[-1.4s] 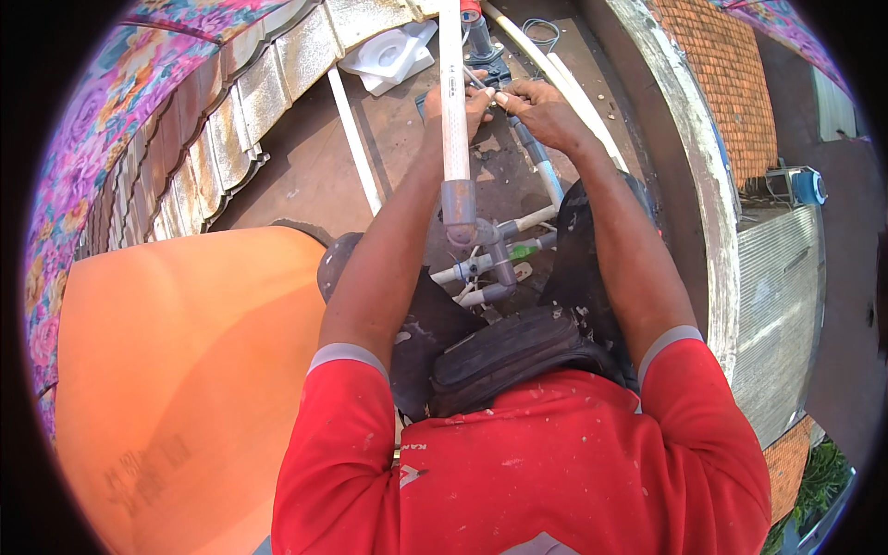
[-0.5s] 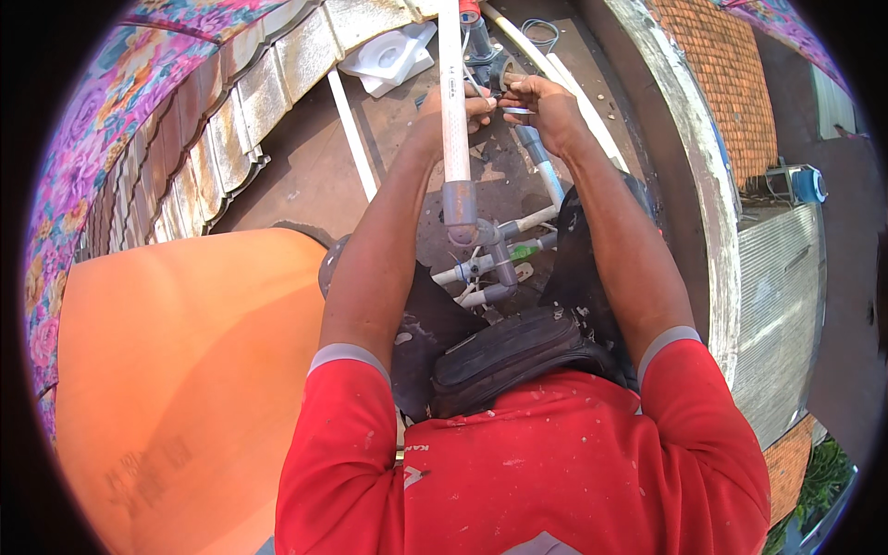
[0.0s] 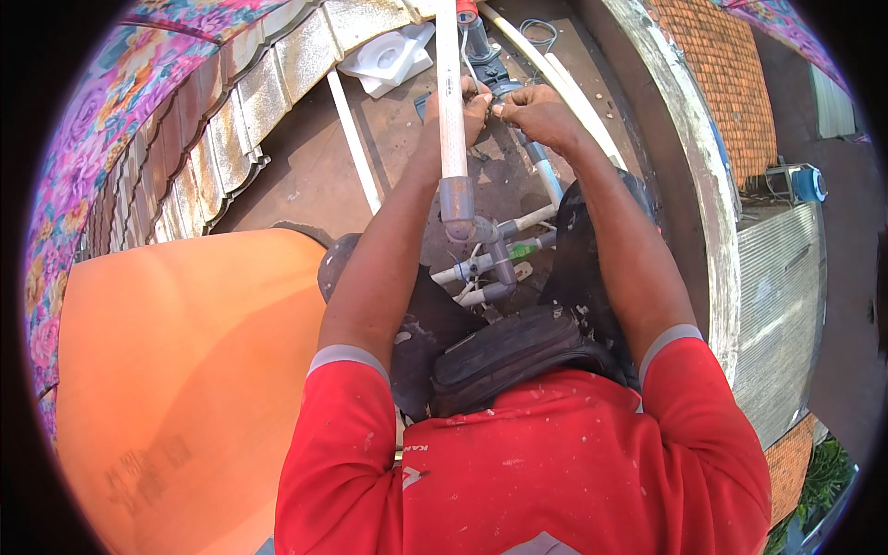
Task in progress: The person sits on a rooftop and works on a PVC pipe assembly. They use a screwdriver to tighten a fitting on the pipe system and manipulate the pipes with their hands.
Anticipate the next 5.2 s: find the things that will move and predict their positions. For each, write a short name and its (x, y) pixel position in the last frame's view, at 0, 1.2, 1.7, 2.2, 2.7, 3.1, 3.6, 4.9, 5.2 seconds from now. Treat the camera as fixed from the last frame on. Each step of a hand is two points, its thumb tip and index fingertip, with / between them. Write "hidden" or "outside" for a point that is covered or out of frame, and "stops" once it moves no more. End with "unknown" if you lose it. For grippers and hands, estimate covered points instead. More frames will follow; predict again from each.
black electrical tape roll: hidden (495, 92) (497, 86) (498, 102) (490, 128) (482, 118) (514, 101) (499, 119) (492, 114)
left hand: (488, 93)/(485, 94) (486, 98)/(483, 98) (494, 98)/(488, 89) (488, 103)/(483, 103) (484, 95)/(482, 99) (482, 97)/(479, 101) (493, 106)/(503, 96) (484, 93)/(478, 96) (488, 97)/(486, 95)
right hand: (496, 108)/(504, 122) (517, 76)/(502, 83) (500, 84)/(502, 93) (503, 91)/(504, 83) (497, 105)/(504, 107) (496, 100)/(496, 106) (513, 93)/(509, 98) (495, 102)/(496, 109) (498, 94)/(500, 98)

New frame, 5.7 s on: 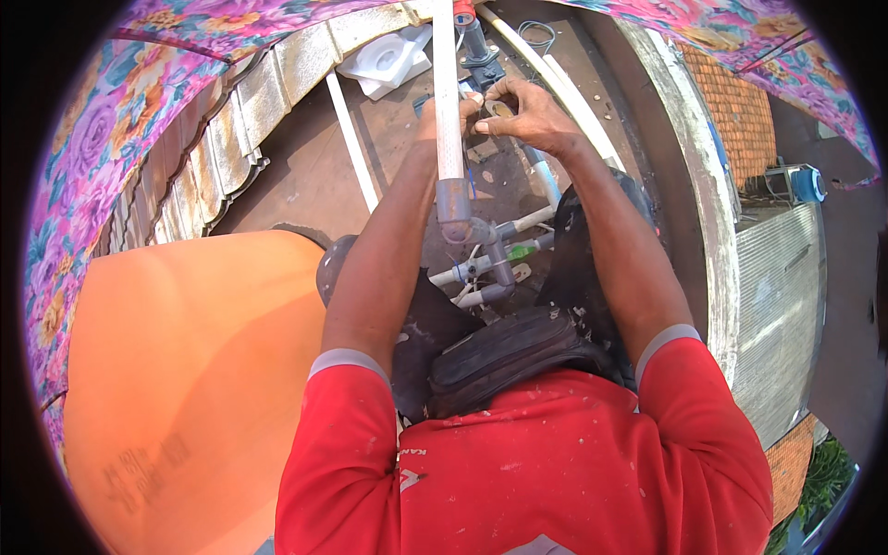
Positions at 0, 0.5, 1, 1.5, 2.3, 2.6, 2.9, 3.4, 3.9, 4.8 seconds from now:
black electrical tape roll: (499, 108) (493, 107) (499, 90) (486, 85) (500, 87) (505, 113) (490, 110) (493, 83) (496, 73) (500, 84)
spliced white and black electrical cable: (477, 94) (480, 92) (489, 113) (479, 109) (486, 94) (490, 97) (477, 93) (483, 111) (493, 103) (492, 94)
left hand: (477, 99)/(481, 98) (476, 92)/(484, 97) (481, 94)/(491, 94) (478, 90)/(473, 93) (487, 94)/(480, 94) (489, 97)/(486, 99) (476, 91)/(477, 91) (472, 92)/(479, 93) (492, 90)/(492, 92) (492, 93)/(473, 76)
right hand: (488, 111)/(490, 97) (498, 91)/(492, 90) (507, 94)/(503, 97) (493, 97)/(494, 100) (495, 95)/(494, 93) (505, 97)/(497, 92) (493, 99)/(487, 89) (506, 86)/(492, 92) stops

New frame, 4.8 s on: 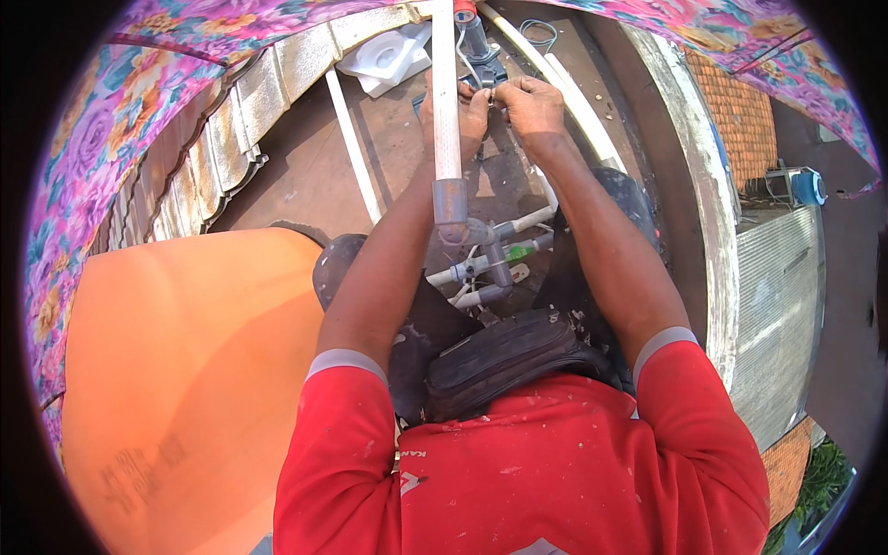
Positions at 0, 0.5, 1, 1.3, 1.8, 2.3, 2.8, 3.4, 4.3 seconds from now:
black electrical tape roll: (496, 84) (498, 91) (480, 98) (487, 107) (487, 97) (485, 89) (501, 94) hidden hidden
spliced white and black electrical cable: (488, 94) (480, 93) (466, 103) (473, 105) (475, 105) (478, 105) (484, 104) (484, 108) (480, 112)
left hand: (488, 94)/(468, 76) (478, 89)/(476, 84) (463, 89)/(459, 88) (469, 94)/(464, 89) (472, 96)/(468, 91) (475, 96)/(468, 92) (482, 99)/(478, 99) (483, 99)/(483, 102) (483, 97)/(473, 97)
right hand: (499, 89)/(497, 98) (487, 93)/(490, 81) (478, 119)/(485, 108) (493, 119)/(499, 118) (500, 100)/(491, 104) (495, 93)/(490, 93) (490, 110)/(496, 117) (494, 107)/(495, 117) (489, 119)/(501, 131)

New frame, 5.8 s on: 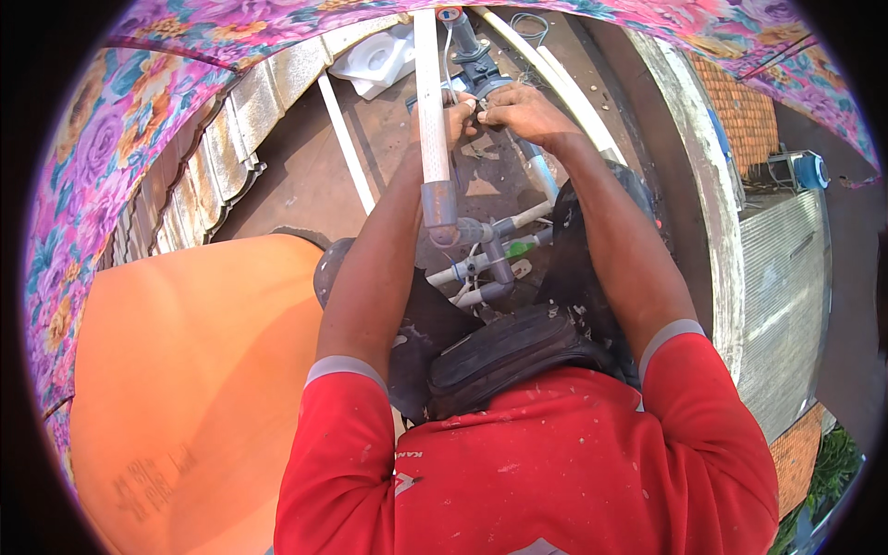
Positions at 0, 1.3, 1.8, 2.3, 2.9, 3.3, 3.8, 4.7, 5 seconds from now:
spliced white and black electrical cable: (476, 107) (462, 105) (474, 106) (475, 91) (479, 95) (475, 93) (475, 90) stops
right hand: (483, 114)/(485, 117) (478, 114)/(471, 103) (481, 102)/(483, 104) (484, 85)/(478, 74) (479, 88)/(480, 96) (485, 89)/(481, 99) (489, 93)/(487, 80) stops

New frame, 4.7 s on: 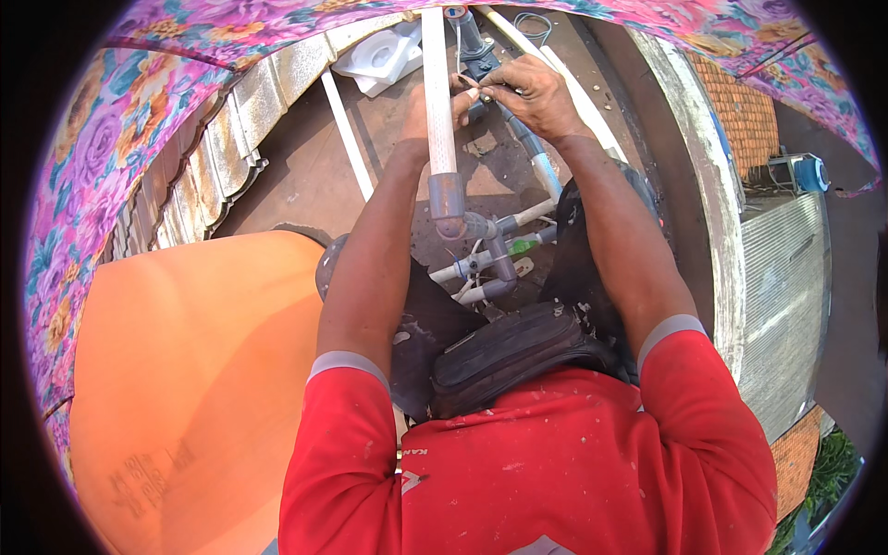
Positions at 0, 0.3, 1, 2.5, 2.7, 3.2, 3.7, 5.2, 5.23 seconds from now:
left hand: (477, 93)/(475, 94) (477, 95)/(475, 95) (471, 80)/(478, 85) (459, 87)/(457, 83) (465, 85)/(470, 81) (460, 91)/(463, 86) (467, 94)/(458, 88) (478, 89)/(473, 85) (478, 90)/(474, 85)
right hand: (489, 90)/(489, 81) (486, 91)/(487, 82) (496, 76)/(494, 72) (489, 108)/(493, 81) (480, 102)/(495, 75) (472, 102)/(486, 75) (479, 101)/(486, 95) (486, 87)/(493, 80) (486, 88)/(492, 81)

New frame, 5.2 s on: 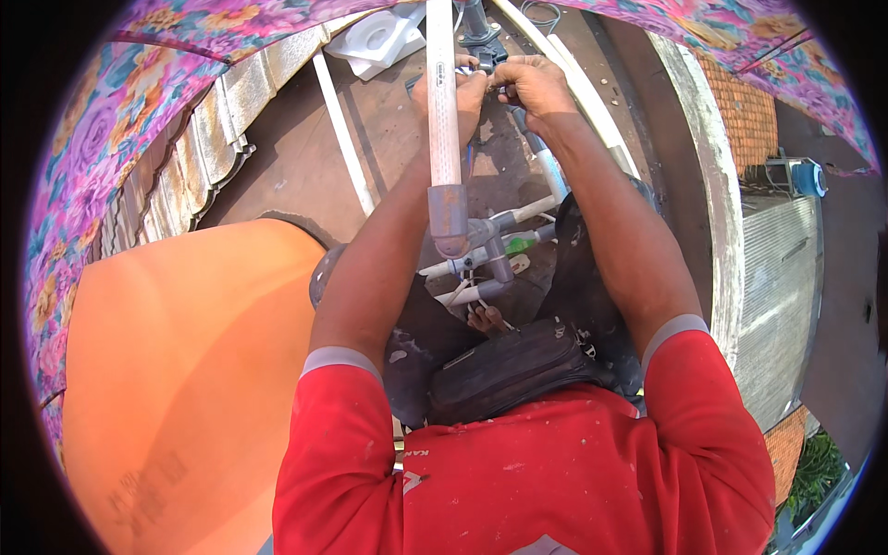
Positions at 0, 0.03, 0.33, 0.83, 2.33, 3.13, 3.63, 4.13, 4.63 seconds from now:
black electrical tape roll: hidden hidden hidden (483, 80) (499, 53) (488, 61) (489, 62) (482, 85) (469, 73)
left hand: (482, 75)/(477, 70) (482, 76)/(478, 70) (488, 76)/(488, 68) (472, 65)/(470, 63) (486, 75)/(482, 69) (486, 78)/(480, 75) (473, 77)/(466, 74) (471, 73)/(466, 70) (459, 80)/(456, 73)
right hand: (491, 73)/(498, 65) (490, 73)/(497, 66) (501, 63)/(505, 53) (480, 97)/(484, 88) (516, 50)/(500, 52) (494, 72)/(490, 72) (511, 51)/(493, 53) (485, 93)/(498, 95) (490, 85)/(481, 76)

